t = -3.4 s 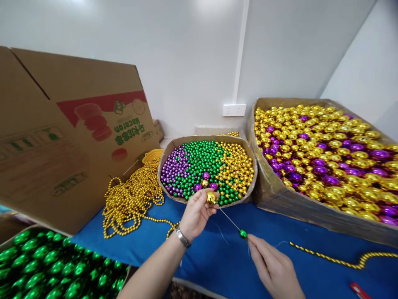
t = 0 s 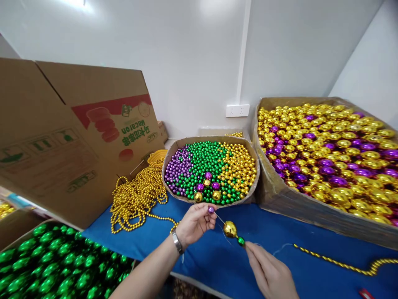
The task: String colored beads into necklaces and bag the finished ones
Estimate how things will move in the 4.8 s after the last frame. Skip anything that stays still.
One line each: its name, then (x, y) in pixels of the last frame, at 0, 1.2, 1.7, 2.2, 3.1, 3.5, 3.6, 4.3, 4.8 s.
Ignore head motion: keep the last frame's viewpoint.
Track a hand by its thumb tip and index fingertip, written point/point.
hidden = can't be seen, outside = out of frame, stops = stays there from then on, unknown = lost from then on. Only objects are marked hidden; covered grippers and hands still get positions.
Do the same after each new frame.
long needle with clear thread: (221, 219) hidden hidden (212, 245) (226, 251) (233, 252) (217, 232) (221, 223) (224, 222)
small green bead: (241, 241) hidden hidden (280, 263) stops
large gold bead: (230, 229) hidden hidden (252, 260) hidden hidden hidden hidden hidden
small purple bead: (211, 210) hidden hidden hidden hidden (260, 266) stops
extra-large green bead: hidden hidden hidden (168, 226) (206, 237) (219, 242) (229, 243) (234, 236) (238, 236)
large purple bead: (200, 188) (200, 188) (200, 188) (200, 188) (200, 188) (200, 188) (200, 188) (198, 181) (197, 176)
left hand: (210, 206)/(216, 207) (118, 240)/(121, 236) (103, 263)/(98, 265) (163, 223)/(172, 214) (213, 248)/(212, 223) (216, 242)/(216, 218) (206, 220)/(206, 206) (207, 185)/(205, 179) (200, 178)/(200, 170)

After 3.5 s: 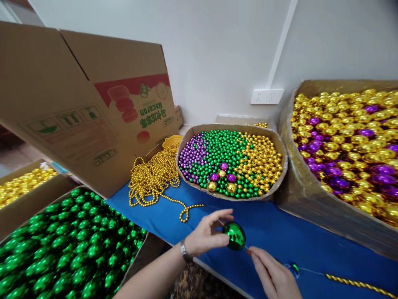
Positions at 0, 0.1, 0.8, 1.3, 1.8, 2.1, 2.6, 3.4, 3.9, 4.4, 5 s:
long needle with clear thread: (244, 246) (228, 223) (234, 215) (238, 215) (239, 214) (247, 215) (258, 208) (253, 216) (255, 216) (268, 215) (252, 215)
extra-large green bead: (234, 236) (242, 238) (249, 232) (253, 232) (254, 231) (263, 234) (275, 228) (267, 234) (265, 250) (276, 267) (276, 267)
small gold bead: hidden hidden hidden hidden hidden hidden (272, 196) (273, 233) (268, 245) (276, 261) (290, 288)
large purple bead: (214, 177) (214, 177) (213, 170) (212, 165) (214, 172) (215, 177) (215, 177) (215, 177) (215, 177) (222, 180) (233, 187)
left hand: (229, 234)/(229, 210) (219, 210)/(220, 196) (221, 175)/(219, 169) (216, 167)/(216, 159) (232, 174)/(236, 169) (256, 185)/(261, 188) (252, 190)/(252, 188) (258, 215)/(258, 215) (256, 201)/(255, 203) (220, 177)/(219, 172) (236, 186)/(236, 180)
right hand: (256, 258)/(247, 249) (260, 257)/(251, 248) (267, 253)/(257, 243) (269, 252)/(259, 243) (269, 253)/(258, 242) (278, 258)/(267, 246) (289, 254)/(277, 242) (276, 247)/(271, 231) (264, 236)/(254, 223) (279, 237)/(267, 230) (273, 241)/(260, 227)

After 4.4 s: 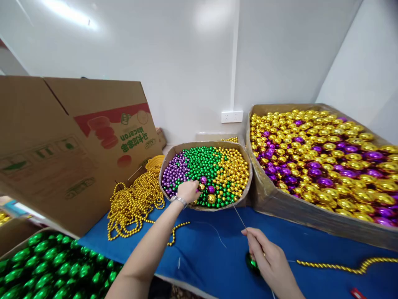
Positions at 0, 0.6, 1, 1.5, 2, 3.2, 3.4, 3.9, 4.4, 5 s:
long needle with clear thread: (240, 218) (228, 220) (228, 221) (231, 227) (231, 232) (231, 234) (229, 238) (231, 239) (227, 221) (218, 220)
small gold bead: (235, 250) (242, 269) stops
large purple bead: (200, 193) (207, 197) (209, 201) (216, 212) (215, 216) (213, 218) (213, 220) (218, 225) (237, 234) (230, 235)
left hand: (201, 191)/(200, 186) (210, 196)/(212, 190) (216, 207)/(215, 193) (221, 216)/(219, 203) (221, 223)/(217, 208) (218, 222)/(216, 209) (219, 226)/(217, 212) (223, 230)/(222, 215) (188, 190)/(190, 186) (201, 200)/(204, 196)
right hand: (249, 235)/(242, 231) (246, 240)/(236, 230) (247, 242)/(238, 231) (247, 246)/(238, 236) (246, 247)/(236, 239) (245, 251)/(236, 242) (246, 255)/(236, 245) (243, 253)/(235, 246) (252, 252)/(244, 242) (245, 251)/(236, 242)

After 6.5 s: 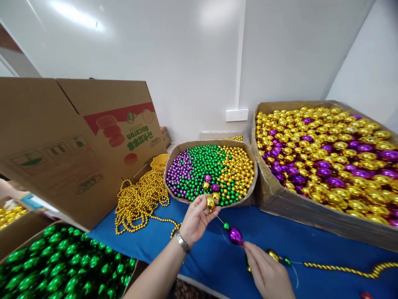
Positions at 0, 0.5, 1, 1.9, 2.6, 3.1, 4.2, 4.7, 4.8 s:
long needle with clear thread: (221, 221) (222, 222) (226, 221) (227, 224) (228, 227) (228, 227) (228, 231) (233, 232) (225, 215)
small gold bead: (249, 269) (249, 269) (249, 269) (249, 269) (249, 269) (249, 269) (249, 269) (237, 262) (239, 264)
large purple bead: (235, 236) (235, 236) (237, 235) (239, 237) (240, 241) (240, 242) (241, 244) (242, 243) (247, 244)
small green bead: (226, 226) (227, 227) (229, 224) (231, 228) (232, 231) (231, 232) (233, 234) (235, 235) (240, 236)
large gold bead: (210, 203) (210, 204) (219, 214) (218, 213) (217, 216) (217, 218) (218, 221) (225, 224) (231, 226)
left hand: (206, 198)/(210, 196) (205, 200)/(207, 198) (215, 212)/(216, 205) (216, 212)/(216, 205) (217, 220)/(218, 208) (218, 221)/(218, 209) (221, 225)/(220, 211) (226, 228)/(224, 211) (213, 211)/(213, 200)
right hand: (251, 253)/(242, 244) (252, 254)/(243, 244) (248, 251)/(242, 245) (249, 250)/(245, 245) (249, 252)/(243, 248) (249, 253)/(245, 249) (250, 253)/(245, 251) (250, 249)/(245, 239) (253, 250)/(249, 239)

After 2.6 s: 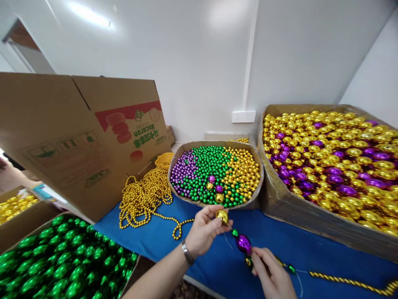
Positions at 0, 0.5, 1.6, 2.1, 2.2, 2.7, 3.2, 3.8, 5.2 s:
long needle with clear thread: (231, 228) (231, 229) (232, 233) (237, 234) (228, 217) (225, 216) (218, 219) (219, 219) (261, 213)
extra-large green bead: (249, 261) (249, 261) (249, 261) hidden hidden hidden hidden hidden (263, 259)
small gold bead: (248, 262) (248, 262) (248, 262) (244, 264) (247, 265) (255, 270) (255, 269) (251, 265) hidden
large purple bead: (244, 244) (244, 245) (245, 247) (245, 246) (250, 248) (250, 248) (245, 250) (245, 248) (250, 255)
small green bead: (235, 233) (235, 234) (236, 237) (239, 237) (243, 239) (242, 238) (236, 240) (236, 238) hidden
large gold bead: (222, 217) (222, 219) (223, 222) (229, 225) (235, 228) (233, 227) (226, 228) (226, 227) (263, 254)
left hand: (222, 220)/(222, 209) (223, 222)/(223, 210) (225, 226)/(225, 212) (230, 229)/(229, 213) (217, 212)/(217, 201) (186, 181)/(185, 177) (201, 193)/(205, 192) (214, 211)/(215, 208) (264, 261)/(255, 220)
right hand: (253, 255)/(246, 251) (253, 256)/(248, 252) (254, 257)/(249, 255) (254, 252)/(249, 243) (257, 254)/(253, 243) (258, 255)/(253, 244) (255, 254)/(250, 245) (258, 254)/(253, 244) (261, 235)/(253, 233)

